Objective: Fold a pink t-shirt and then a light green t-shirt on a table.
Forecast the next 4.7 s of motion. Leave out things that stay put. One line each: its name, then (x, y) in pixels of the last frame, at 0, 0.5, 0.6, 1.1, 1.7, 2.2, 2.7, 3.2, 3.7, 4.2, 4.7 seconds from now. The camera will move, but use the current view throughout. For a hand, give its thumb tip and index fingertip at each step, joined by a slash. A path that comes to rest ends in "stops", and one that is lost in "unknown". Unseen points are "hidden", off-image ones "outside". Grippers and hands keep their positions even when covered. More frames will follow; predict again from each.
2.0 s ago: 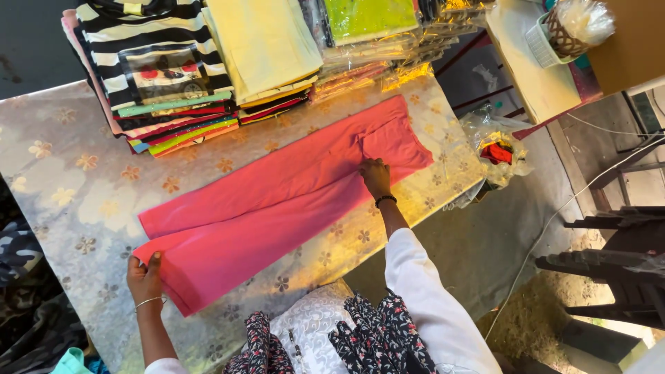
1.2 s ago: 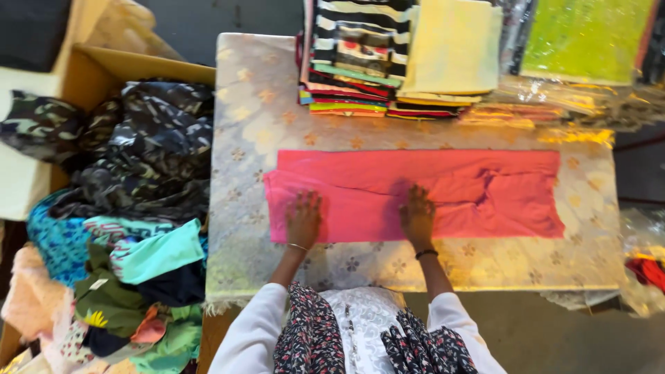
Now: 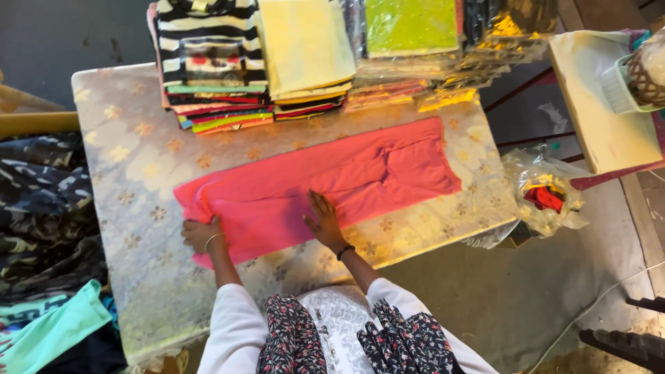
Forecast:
pink t-shirt: (317, 189) (354, 182) (353, 181) (353, 178) (354, 178) (358, 176) (360, 174) (384, 166) (392, 167) (399, 166) (353, 155)
left hand: (216, 215)/(186, 220) (342, 201)/(322, 187) (359, 212)/(344, 198) (336, 239)/(310, 214) (320, 229)/(306, 218) (333, 231)/(329, 222) (289, 220)/(264, 214) (371, 199)/(361, 182) (363, 190)/(348, 188) (387, 182)/(372, 166) (387, 201)/(405, 167)
right hand: (303, 216)/(309, 192) (342, 181)/(319, 181) (332, 185)/(321, 179) (313, 203)/(323, 162) (310, 206)/(309, 169) (337, 195)/(336, 156) (351, 186)/(351, 161) (354, 163)/(356, 154) (426, 144)/(427, 139) (428, 155)/(430, 148) (387, 159)/(371, 154)

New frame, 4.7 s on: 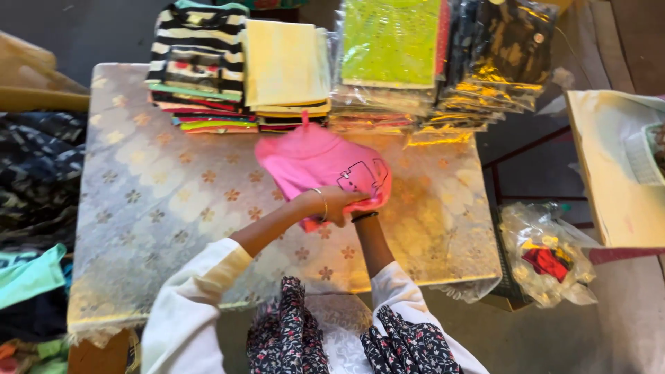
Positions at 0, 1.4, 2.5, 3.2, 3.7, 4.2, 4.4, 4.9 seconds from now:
pink t-shirt: (327, 171) (303, 203) (300, 195) (307, 194) (303, 194) (296, 195) (308, 181) (307, 194)
left hand: (343, 222)/(371, 192) (261, 163)/(257, 163) (279, 216)/(273, 195) (279, 230)/(269, 209) (322, 260)/(324, 237) (312, 259)/(318, 235) (294, 211)/(286, 186) (282, 214)/(264, 198)
right hand: (371, 183)/(357, 176) (341, 159)/(342, 157) (316, 199)/(321, 179) (351, 215)/(364, 198) (325, 188)/(339, 172) (331, 158)/(348, 145) (338, 200)/(357, 186) (344, 204)/(362, 191)

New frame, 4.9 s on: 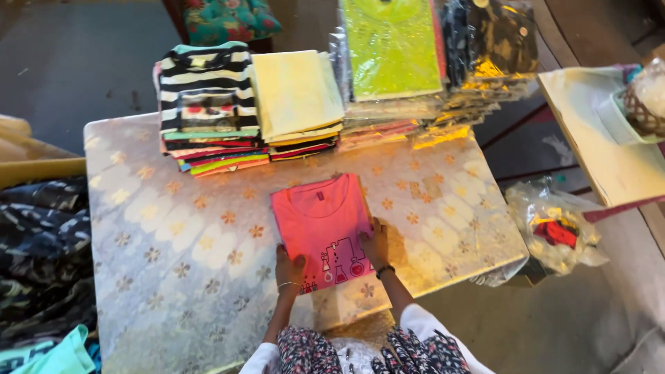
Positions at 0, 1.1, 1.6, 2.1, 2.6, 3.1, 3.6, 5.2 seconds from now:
pink t-shirt: (324, 231) (470, 169) (451, 177) (447, 178) stops
light green t-shirt: (57, 356) (57, 356) (57, 356) (57, 356) (57, 356) (57, 356) (57, 356) (237, 269)
navy blue garment: outside outside outside outside outside outside outside (52, 357)
left hand: (302, 256)/(280, 243) (438, 213)/(421, 195) (419, 218)/(409, 222) (395, 150)/(388, 152) (344, 270)/(329, 253) (302, 321)/(285, 303) (241, 327)/(219, 318) (105, 340)/(114, 324)
right hand: (361, 232)/(376, 216) (497, 180)/(487, 178) (474, 188)/(470, 184) (463, 144)/(464, 136) (456, 215)/(479, 205) (353, 249)/(360, 231) (358, 255)/(366, 237) (378, 226)/(371, 221)

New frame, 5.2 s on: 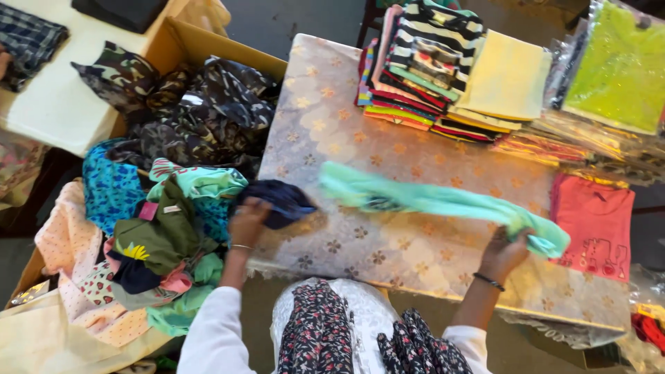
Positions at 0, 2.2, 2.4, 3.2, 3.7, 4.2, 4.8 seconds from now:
light green t-shirt: (442, 203) (461, 200) (464, 199) (519, 184) (485, 130) (444, 127) (410, 89)
navy blue garment: (274, 203) (246, 218) stops
left hand: (255, 213)/(265, 204) (443, 223)/(436, 205) (441, 206)/(437, 187) (533, 177)/(538, 153) (534, 136)/(525, 119) (480, 112)/(476, 107) (312, 116)/(297, 127)

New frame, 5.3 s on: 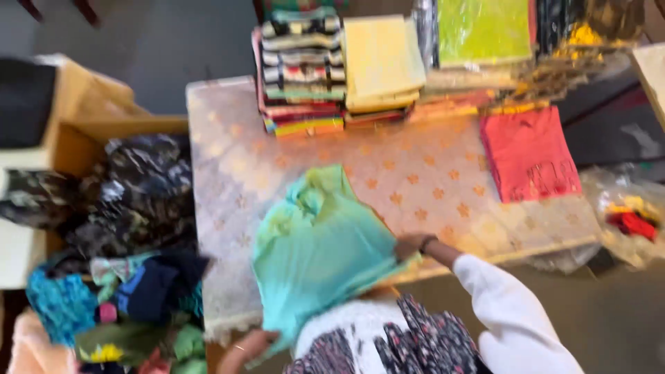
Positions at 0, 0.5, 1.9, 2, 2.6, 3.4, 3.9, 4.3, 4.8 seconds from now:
light green t-shirt: (320, 252) (207, 201) (365, 199) (366, 199) (380, 187) (379, 196) (378, 181) (374, 185) (382, 187)
left hand: (275, 328)/(272, 322) (148, 366)/(163, 349) (472, 248)/(475, 238) (473, 248)/(477, 239) (468, 250)/(474, 233) (277, 188)/(261, 182) (305, 244)/(298, 249) (291, 253)/(283, 257) (364, 238)/(362, 229)
right hand: (390, 257)/(389, 247) (298, 91)/(281, 79) (442, 125)/(431, 125) (450, 125)/(437, 125) (477, 146)/(464, 130) (476, 206)/(487, 188) (475, 233)/(474, 233) (479, 240)/(486, 233) (480, 245)/(476, 234)

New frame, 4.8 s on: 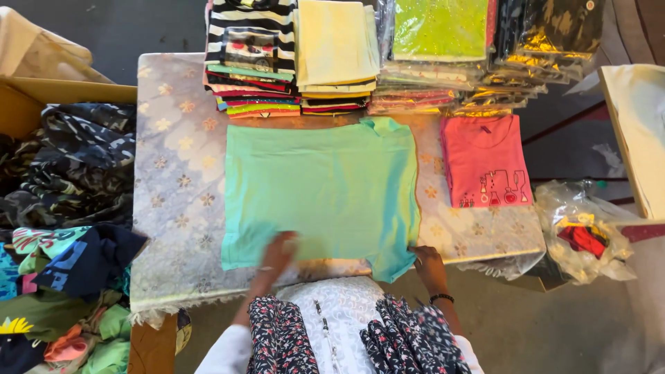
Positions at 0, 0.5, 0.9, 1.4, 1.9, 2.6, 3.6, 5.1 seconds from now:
light green t-shirt: (320, 195) (320, 198) (321, 199) (320, 194) (323, 193) (317, 192) (315, 174) (318, 181)
left hand: (294, 246)/(294, 237) (402, 256)/(398, 244) (419, 279)/(416, 271) (384, 274)/(392, 271) (203, 258)/(217, 238) (218, 247)/(229, 241) (244, 217)/(235, 205) (239, 232)/(246, 226)
right hand: (413, 259)/(409, 247) (410, 246)/(409, 233) (426, 231)/(417, 225) (431, 235)/(419, 230) (422, 243)/(410, 237) (423, 249)/(407, 238) (423, 211)/(425, 208) (414, 225)/(406, 220)

